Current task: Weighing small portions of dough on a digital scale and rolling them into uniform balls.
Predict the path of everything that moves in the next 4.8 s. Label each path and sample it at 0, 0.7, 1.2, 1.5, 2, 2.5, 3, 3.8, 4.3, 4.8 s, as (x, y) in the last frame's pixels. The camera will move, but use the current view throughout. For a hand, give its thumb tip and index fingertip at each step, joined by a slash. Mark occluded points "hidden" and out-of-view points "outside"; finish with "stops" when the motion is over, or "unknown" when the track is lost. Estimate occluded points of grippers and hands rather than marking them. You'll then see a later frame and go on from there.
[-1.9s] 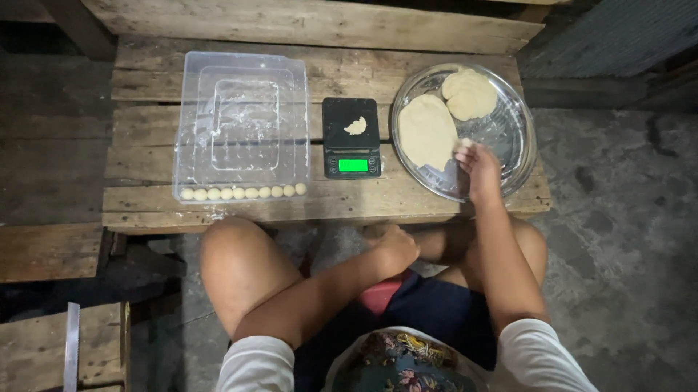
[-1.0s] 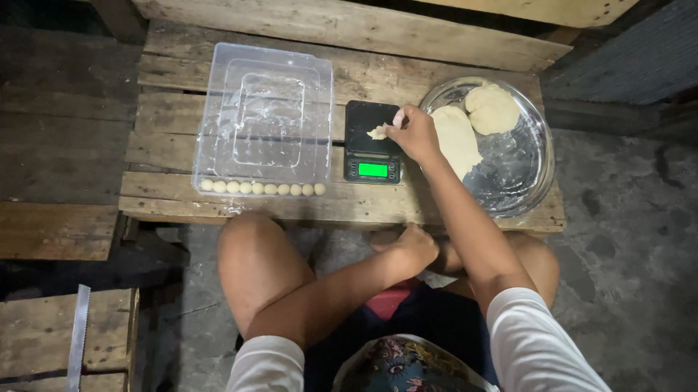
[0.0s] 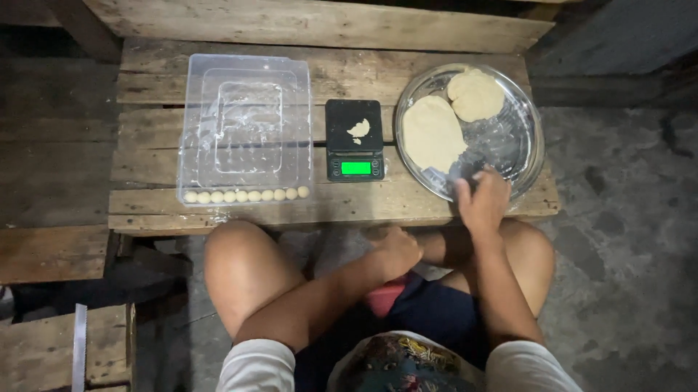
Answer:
dough portion: (359, 128) (359, 128) (359, 128) (359, 128) (359, 128) (359, 128) (359, 128) (426, 188) hidden hidden
left hand: (406, 251)/(402, 255) (412, 251)/(402, 258) (407, 254)/(403, 257) (399, 256)/(400, 248) (412, 244)/(406, 246) (408, 249)/(401, 252) (408, 246)/(406, 244) (407, 164)/(429, 183) (387, 220)/(396, 199) (339, 183)/(363, 170)
right hand: (457, 181)/(472, 182) (439, 184)/(456, 179) (362, 155)/(368, 150) (362, 145)/(363, 144) (453, 147)/(455, 147) (455, 137)/(457, 133) (367, 144)/(376, 125) (423, 192)/(446, 169) (387, 238)/(410, 176) (340, 271)/(330, 184)

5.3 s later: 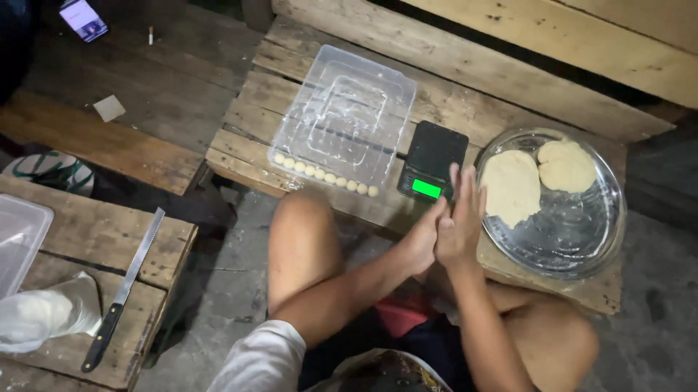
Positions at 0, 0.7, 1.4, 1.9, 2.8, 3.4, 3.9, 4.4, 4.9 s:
left hand: (442, 199)/(444, 191) (410, 202)/(443, 176) (412, 261)/(441, 192) (444, 273)/(463, 236) (452, 305)/(483, 271) (463, 270)/(481, 262) (475, 300)/(501, 261) (434, 262)/(453, 258) (464, 274)/(470, 275)
right hand: (435, 230)/(456, 173) (427, 215)/(453, 171) (431, 242)/(456, 191) (448, 271)/(476, 214) (468, 274)/(494, 245) (455, 283)/(495, 243) (434, 298)/(464, 245) (461, 281)/(498, 242) (454, 283)/(486, 241)

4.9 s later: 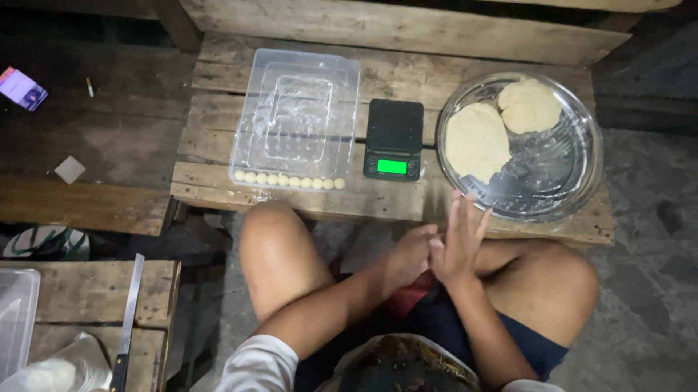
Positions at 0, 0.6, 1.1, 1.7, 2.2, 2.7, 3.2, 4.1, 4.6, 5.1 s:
dough portion: hidden hidden hidden (432, 240) (356, 160) (337, 160) (337, 174) hidden hidden hidden
left hand: (439, 240)/(447, 240) (416, 264)/(427, 236) (427, 209)/(455, 219) (442, 227)/(446, 219) (365, 169)/(370, 150) (340, 167)/(337, 162) (334, 169)/(333, 165) (332, 169)/(332, 172) (366, 172)/(363, 175) (387, 163)/(387, 161)
right hand: (424, 251)/(446, 203) (413, 255)/(434, 207) (429, 230)/(446, 189) (446, 240)/(473, 180) (531, 219)/(556, 193) (542, 215)/(555, 194) (541, 214)/(553, 192) (521, 208)/(542, 191) (488, 169)/(504, 155) (504, 159)/(509, 157)

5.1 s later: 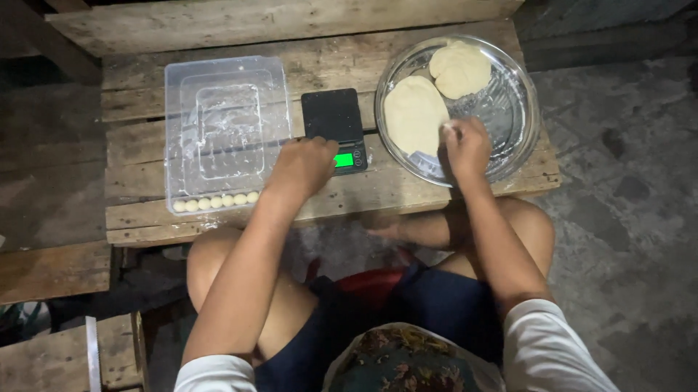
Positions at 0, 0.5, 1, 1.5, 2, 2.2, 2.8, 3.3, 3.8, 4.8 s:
left hand: (326, 159)/(325, 157) (330, 168)/(330, 162) (335, 173)/(334, 165) (335, 174)/(335, 171) (335, 179)/(336, 171) (335, 181)/(337, 171) (353, 195)/(351, 180) (367, 193)/(368, 185) (407, 224)/(419, 186) (403, 220)/(422, 180)
right hand: (444, 129)/(448, 126) (428, 152)/(432, 143) (433, 148)/(433, 139) (432, 147)/(433, 138) (434, 141)/(432, 138) (433, 146)/(430, 136) (428, 152)/(426, 138) (432, 142)/(431, 140) (431, 148)/(430, 143) (434, 147)/(429, 146)

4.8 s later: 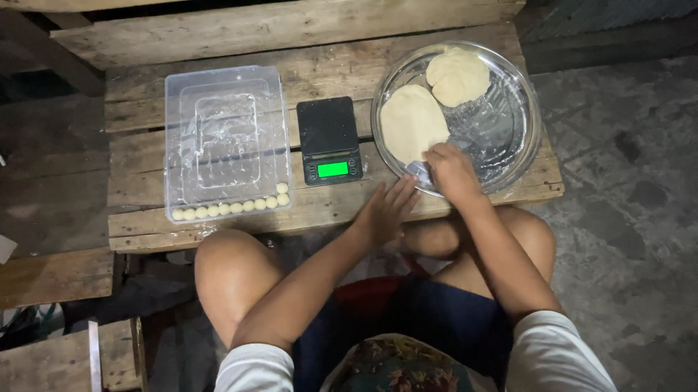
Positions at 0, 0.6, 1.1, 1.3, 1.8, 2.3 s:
dough portion: hidden hidden hidden hidden (451, 150) (338, 135)
left hand: (398, 233)/(418, 193) (400, 228)/(423, 195) (407, 235)/(424, 189) (407, 233)/(425, 189) (407, 230)/(422, 194) (395, 266)/(427, 238)
right hand: (429, 161)/(424, 160) (428, 159)/(427, 152) (430, 168)/(428, 169) (440, 176)/(435, 177) (444, 160)/(452, 139) (346, 138)/(344, 130)

